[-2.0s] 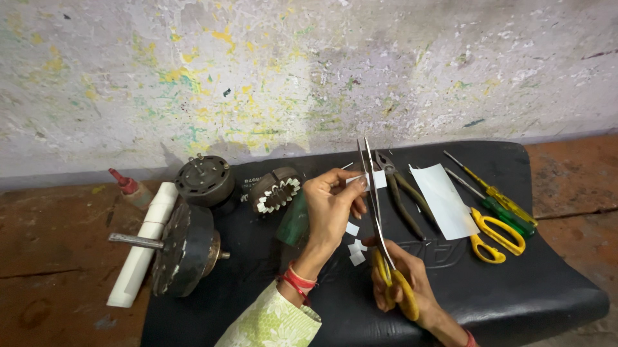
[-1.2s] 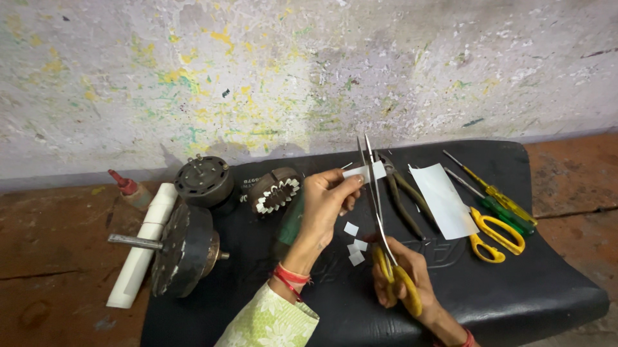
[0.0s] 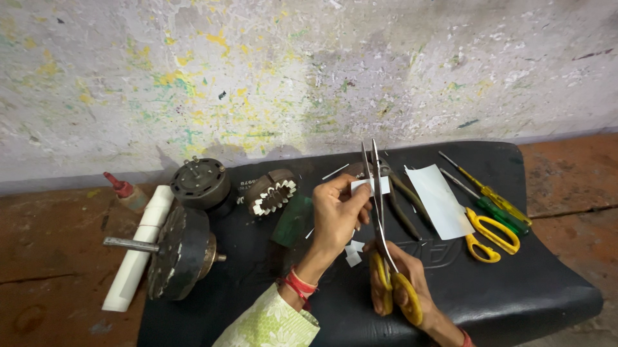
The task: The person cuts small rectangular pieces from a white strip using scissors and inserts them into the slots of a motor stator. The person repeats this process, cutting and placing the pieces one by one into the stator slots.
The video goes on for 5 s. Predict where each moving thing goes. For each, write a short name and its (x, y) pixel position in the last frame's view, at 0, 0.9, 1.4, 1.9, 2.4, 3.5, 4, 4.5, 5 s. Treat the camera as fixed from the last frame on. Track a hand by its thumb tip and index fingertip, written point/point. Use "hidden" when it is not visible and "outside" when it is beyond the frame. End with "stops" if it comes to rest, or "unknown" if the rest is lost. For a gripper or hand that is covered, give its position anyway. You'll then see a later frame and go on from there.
large yellow-handled scissors: (381, 241) (382, 241) (385, 241) (390, 240) (391, 237) (446, 215) (456, 216) stops
white paper strip: (370, 187) (372, 189) (375, 194) (380, 199) (376, 201) (367, 238) stops
small white paper piece: hidden hidden hidden hidden (397, 191) (383, 190) (383, 190) (382, 185) (384, 199)
left hand: (369, 186)/(372, 190) (370, 188)/(372, 196) (375, 192)/(377, 200) (382, 198)/(381, 208) (382, 201)/(382, 209) outside/(394, 313) unknown
right hand: (406, 295)/(362, 248) (410, 298)/(366, 249) (410, 299)/(367, 250) (410, 291)/(369, 248) (411, 293)/(372, 247) (446, 231)/(465, 218) (387, 182)/(386, 176) (382, 189)/(384, 178) (380, 204)/(382, 196)

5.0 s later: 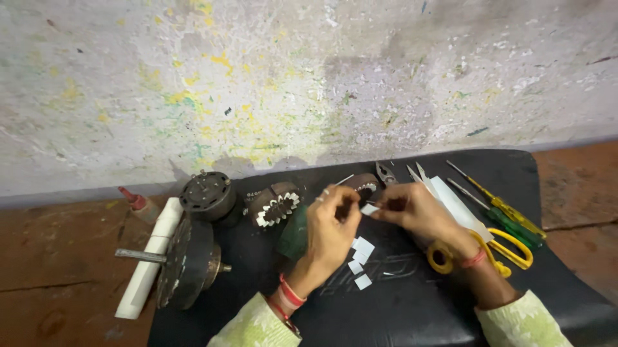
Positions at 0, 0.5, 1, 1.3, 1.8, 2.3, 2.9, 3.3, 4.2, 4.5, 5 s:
small white paper piece: (369, 208) (345, 218) (351, 221) (354, 212) (349, 216) (351, 218) (351, 211) (352, 213) (353, 217) (351, 217) (365, 216)
left hand: (357, 195)/(356, 191) (345, 209)/(346, 205) (347, 213)/(343, 204) (348, 219)/(348, 199) (350, 216)/(349, 209) (347, 213)/(347, 209) (347, 211)/(346, 200) (352, 216)/(348, 202) (349, 214)/(350, 209) (348, 213)/(348, 207) (346, 192)/(337, 172)
right hand: (377, 214)/(379, 206) (360, 221)/(355, 204) (355, 228)/(348, 206) (358, 221)/(356, 202) (362, 218)/(362, 210) (357, 226)/(357, 207) (359, 219)/(354, 198) (364, 214)/(360, 203) (359, 221)/(357, 208) (364, 216)/(359, 209) (372, 212)/(370, 207)

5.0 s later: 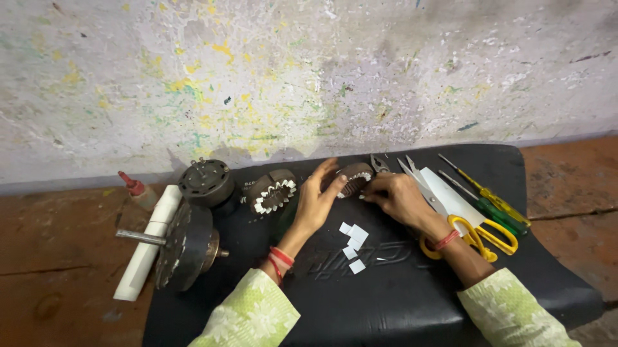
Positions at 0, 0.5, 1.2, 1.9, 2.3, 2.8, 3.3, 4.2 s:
small white paper piece: (362, 197) (355, 192) (345, 197) (347, 195) (346, 194) (345, 196) (349, 198) (344, 196)
left hand: (344, 178)/(335, 159) (327, 171)/(338, 177) (326, 173)/(336, 178) (333, 175)/(339, 177) stops
right hand: (369, 198)/(367, 193) (362, 197)/(362, 190) (352, 200)/(352, 193) stops

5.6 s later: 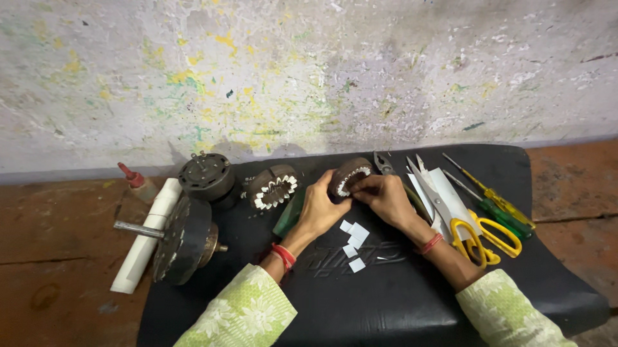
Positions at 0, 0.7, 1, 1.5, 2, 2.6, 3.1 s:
left hand: (351, 196)/(344, 171) (350, 193)/(337, 168) (349, 191)/(336, 168) (351, 195)/(341, 167) (349, 196)/(342, 168) (348, 195)/(341, 165) (337, 194)/(335, 161)
right hand: (357, 195)/(355, 187) (359, 195)/(357, 187) (359, 194)/(357, 187) (361, 197)/(357, 189) (361, 197)/(358, 189) (353, 217)/(353, 209) (352, 227)/(349, 218)

